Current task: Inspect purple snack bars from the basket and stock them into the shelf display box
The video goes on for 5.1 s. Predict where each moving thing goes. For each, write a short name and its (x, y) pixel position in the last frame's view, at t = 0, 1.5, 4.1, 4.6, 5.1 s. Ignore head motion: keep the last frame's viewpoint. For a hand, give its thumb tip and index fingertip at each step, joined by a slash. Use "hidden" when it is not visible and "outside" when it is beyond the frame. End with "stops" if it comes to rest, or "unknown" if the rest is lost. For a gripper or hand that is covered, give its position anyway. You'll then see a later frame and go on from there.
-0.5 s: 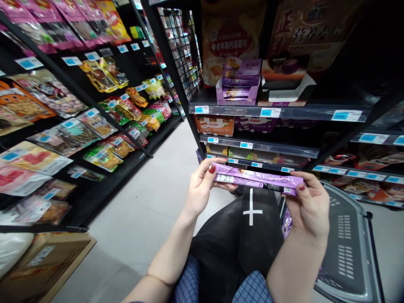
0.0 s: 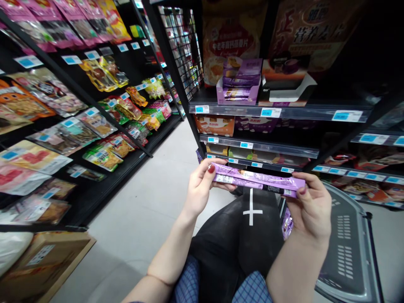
purple snack bar: hidden hidden hidden (241, 86) (261, 84)
left hand: (215, 165)/(225, 163) (232, 179)/(228, 175) (249, 90)/(248, 86) (243, 88)/(242, 84) (253, 79)/(254, 90)
right hand: (295, 185)/(296, 175) (283, 188)/(291, 185) unknown

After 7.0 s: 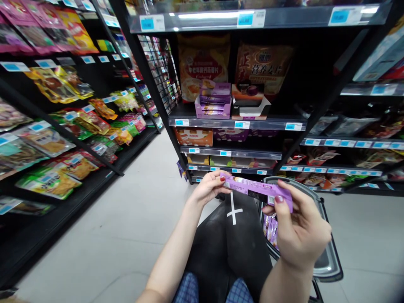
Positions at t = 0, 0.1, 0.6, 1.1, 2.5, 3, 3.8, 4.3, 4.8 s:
purple snack bar: (256, 189) (254, 190) (251, 182) (247, 180) (260, 182) (256, 185) (271, 201) (288, 208) (265, 185)
left hand: (227, 179)/(229, 177) (227, 179)/(228, 176) (219, 173)/(219, 171) (217, 172)/(218, 169) (219, 173)/(222, 166) (233, 193)/(233, 178) (240, 217)/(259, 220) (279, 237)/(281, 217) (273, 212)/(266, 208)
right hand: (276, 200)/(279, 182) (274, 201)/(277, 184) (282, 185)/(284, 174) (279, 181)/(280, 173) (293, 185)/(303, 173) (288, 187)/(292, 178) (300, 195)/(317, 208) (302, 188)/(319, 189) (263, 187)/(262, 183)

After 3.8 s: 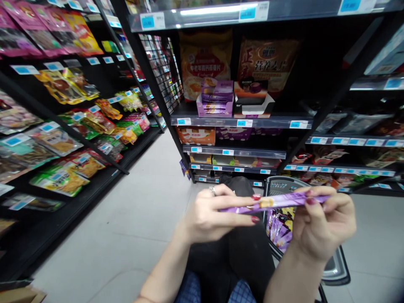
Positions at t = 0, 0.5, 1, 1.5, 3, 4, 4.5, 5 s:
purple snack bar: (273, 203) (292, 210) (268, 186) (269, 184) (276, 178) (257, 184) (249, 188) (249, 194)
left hand: (241, 219)/(260, 223) (282, 240)/(284, 219) (276, 214)/(269, 210) (274, 215)/(269, 212) (266, 209)/(260, 206) (226, 175)/(226, 175) (235, 192)/(235, 186) (234, 199)/(232, 197)
right hand: (304, 197)/(323, 211) (307, 189)/(325, 191) (266, 188)/(264, 184) (257, 194)/(259, 188) (266, 188)/(260, 177) (273, 188)/(282, 182) (270, 194)/(274, 193) (279, 201)/(276, 203)

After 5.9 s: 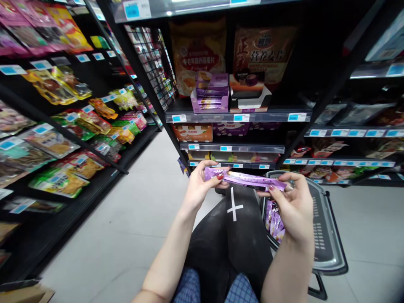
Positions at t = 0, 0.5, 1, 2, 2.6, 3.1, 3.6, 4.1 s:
purple snack bar: (247, 179) (238, 179) (238, 201) (246, 187) (246, 189) (243, 214) (244, 211) (237, 185)
left hand: (225, 175)/(215, 166) (220, 165)/(209, 161) (239, 190)/(240, 164) (242, 190)/(252, 176) (249, 189)/(251, 176) (257, 202)/(250, 200) (246, 214)/(250, 203) (241, 187)/(234, 175)
right hand: (270, 184)/(280, 179) (257, 192)/(260, 188) (243, 182)/(241, 182) (251, 183)/(252, 179) (254, 182)/(252, 179) (253, 184)/(252, 190) (246, 181)/(248, 192) (243, 187)/(245, 184)

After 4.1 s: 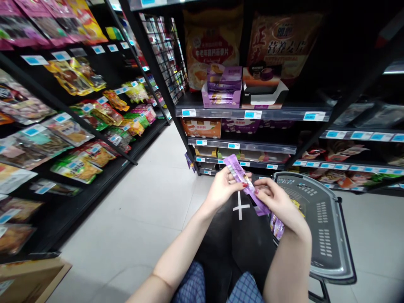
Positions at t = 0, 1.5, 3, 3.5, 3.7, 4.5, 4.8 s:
purple snack bar: (246, 184) (241, 178) (244, 173) (282, 194) (276, 196) (262, 199) (262, 183)
left hand: (251, 187)/(245, 174) (250, 176)/(234, 170) (220, 161)/(223, 166) (253, 204)/(256, 198) (258, 209)/(263, 211) (268, 205)/(265, 204) (248, 189)/(247, 185)
right hand: (254, 187)/(255, 185) (245, 195)/(246, 197) (271, 180)/(261, 177) (310, 187)/(306, 187) (296, 187)/(291, 187) (274, 182)/(276, 182) (283, 175)/(284, 178)

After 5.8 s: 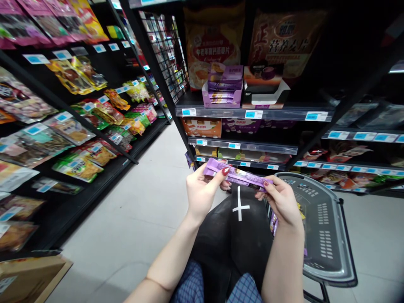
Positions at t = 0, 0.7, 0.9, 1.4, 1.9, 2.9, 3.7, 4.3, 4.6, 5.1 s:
purple snack bar: (239, 175) (257, 177) (258, 177) (259, 177) (258, 176) (261, 178) (264, 186) (253, 181) (259, 180) (252, 203)
left hand: (228, 169)/(227, 164) (221, 163)/(233, 165) (224, 165)/(235, 164) (227, 164)/(236, 165) (226, 164)/(236, 166) (226, 165)/(234, 161) (236, 180)/(237, 169) (224, 165)/(230, 165) (227, 165)/(237, 166) (260, 215)/(258, 217)
right hand: (262, 181)/(260, 182) (288, 182)/(288, 185) (289, 182)/(289, 185) (288, 180)/(288, 184) (287, 180)/(287, 183) (290, 191)/(293, 178) (295, 199)/(302, 187) (289, 183)/(288, 181) (273, 181)/(287, 177) (262, 191)/(265, 183)

